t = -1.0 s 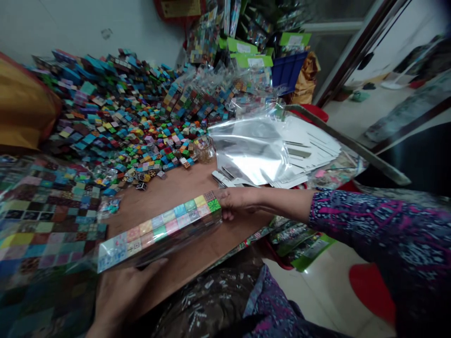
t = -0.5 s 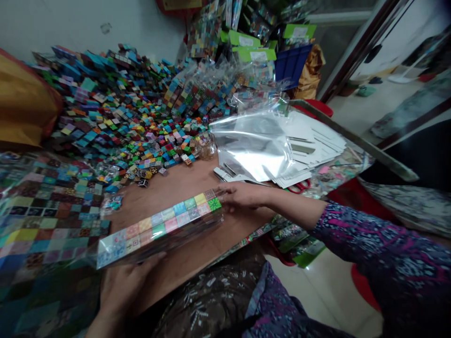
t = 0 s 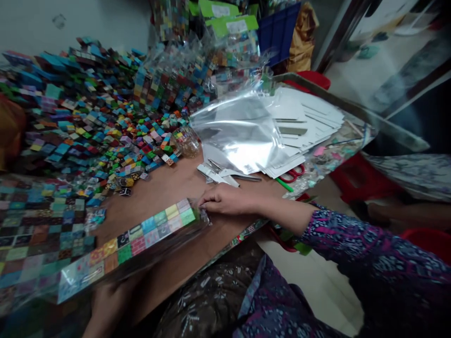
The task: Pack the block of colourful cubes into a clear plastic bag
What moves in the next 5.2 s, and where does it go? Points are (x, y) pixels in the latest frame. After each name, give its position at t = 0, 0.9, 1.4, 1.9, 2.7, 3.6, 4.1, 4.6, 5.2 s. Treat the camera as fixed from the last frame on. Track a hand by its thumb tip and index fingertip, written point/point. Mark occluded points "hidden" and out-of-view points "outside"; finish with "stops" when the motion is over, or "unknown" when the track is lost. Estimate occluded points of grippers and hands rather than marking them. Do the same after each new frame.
block of colourful cubes: (133, 253) (125, 259) (129, 256) (129, 257) (130, 257) (130, 255) (140, 250) (173, 242) (175, 235)
clear plastic bag: (137, 256) (134, 258) (135, 256) (137, 256) (135, 259) (135, 257) (142, 254) (174, 244) (176, 239)
right hand: (204, 207)/(200, 214) (207, 208)/(207, 213) (204, 210)/(206, 214) (206, 211)/(208, 218) (204, 217)/(205, 220) (204, 213)/(204, 219) (206, 237)/(192, 213) (197, 246)/(192, 232) (190, 255)/(189, 237)

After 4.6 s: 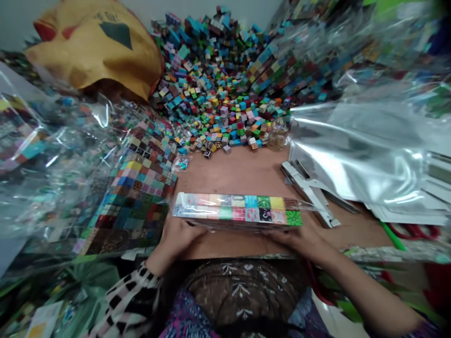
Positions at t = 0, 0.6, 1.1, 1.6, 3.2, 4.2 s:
block of colourful cubes: (237, 212) (246, 208) (248, 209) (257, 209) (275, 214) (267, 214)
clear plastic bag: (237, 215) (245, 212) (247, 213) (254, 214) (272, 217) (265, 218)
left hand: (208, 224)/(200, 204) (208, 233)/(199, 205) (201, 224)/(201, 215) (200, 235)/(203, 222) unknown
right hand: (265, 230)/(259, 215) (262, 235)/(258, 218) (263, 231)/(260, 223) (268, 233)/(266, 219) (278, 235)/(277, 224) (277, 234)/(277, 224)

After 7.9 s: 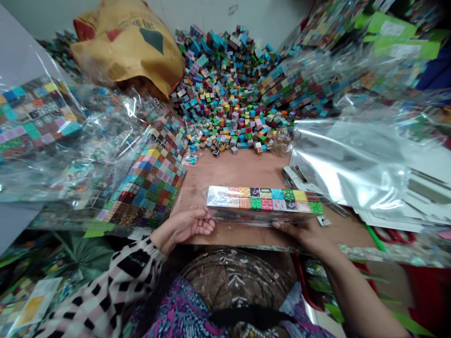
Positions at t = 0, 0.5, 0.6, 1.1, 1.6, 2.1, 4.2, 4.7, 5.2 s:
block of colourful cubes: (263, 205) (262, 205) (262, 205) (262, 206) (262, 207) (256, 204) (251, 205) (255, 203) (250, 205)
clear plastic bag: (261, 207) (260, 208) (260, 208) (260, 209) (260, 210) (255, 207) (251, 207) (255, 206) (250, 206)
right hand: (274, 222)/(271, 210) (274, 222)/(270, 212) (274, 222)/(270, 212) (273, 222)/(270, 210) (273, 224)/(271, 217) (272, 225)/(271, 208) (292, 226)/(297, 186) (284, 217)/(294, 194) (275, 221)/(278, 211)

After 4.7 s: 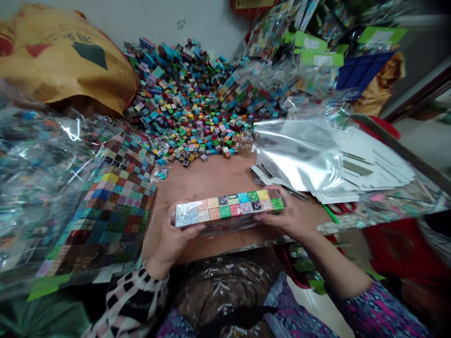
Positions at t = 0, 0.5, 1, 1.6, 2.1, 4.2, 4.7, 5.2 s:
clear plastic bag: (228, 214) (225, 214) (224, 214) (224, 215) (221, 214) (209, 216) stops
left hand: (206, 222)/(191, 205) (210, 228)/(204, 217) (211, 232)/(208, 227) (210, 232)/(204, 222) (212, 232)/(208, 230) unknown
right hand: (255, 219)/(261, 194) (249, 224)/(251, 213) (248, 225)/(248, 208) (263, 220)/(256, 200) (261, 221)/(255, 202) (265, 222)/(264, 229) unknown

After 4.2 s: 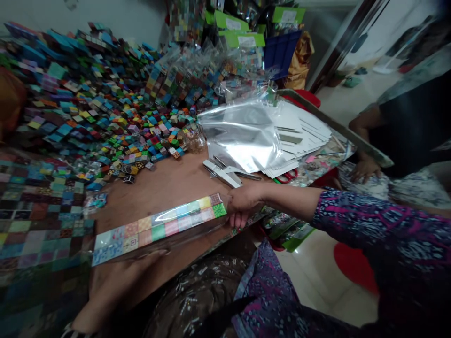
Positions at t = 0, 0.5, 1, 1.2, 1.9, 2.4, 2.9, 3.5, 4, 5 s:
block of colourful cubes: hidden hidden hidden (170, 231) (175, 226) (175, 226) (181, 228) (172, 226) (171, 214) (174, 214)
clear plastic bag: (163, 236) (166, 235) (168, 234) (170, 234) (175, 229) (175, 229) (181, 231) (173, 230) (171, 216) (176, 215)

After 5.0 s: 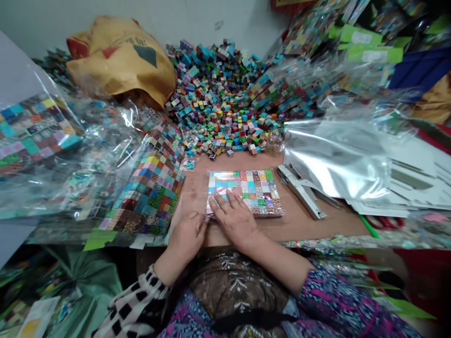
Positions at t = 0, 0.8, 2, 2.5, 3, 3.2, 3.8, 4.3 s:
left hand: (205, 219)/(204, 229) (208, 232)/(205, 245) (211, 232)/(208, 243) (211, 232)/(208, 245) (212, 233)/(209, 247) (213, 234)/(210, 247) (215, 233)/(210, 248) (216, 237)/(212, 250)

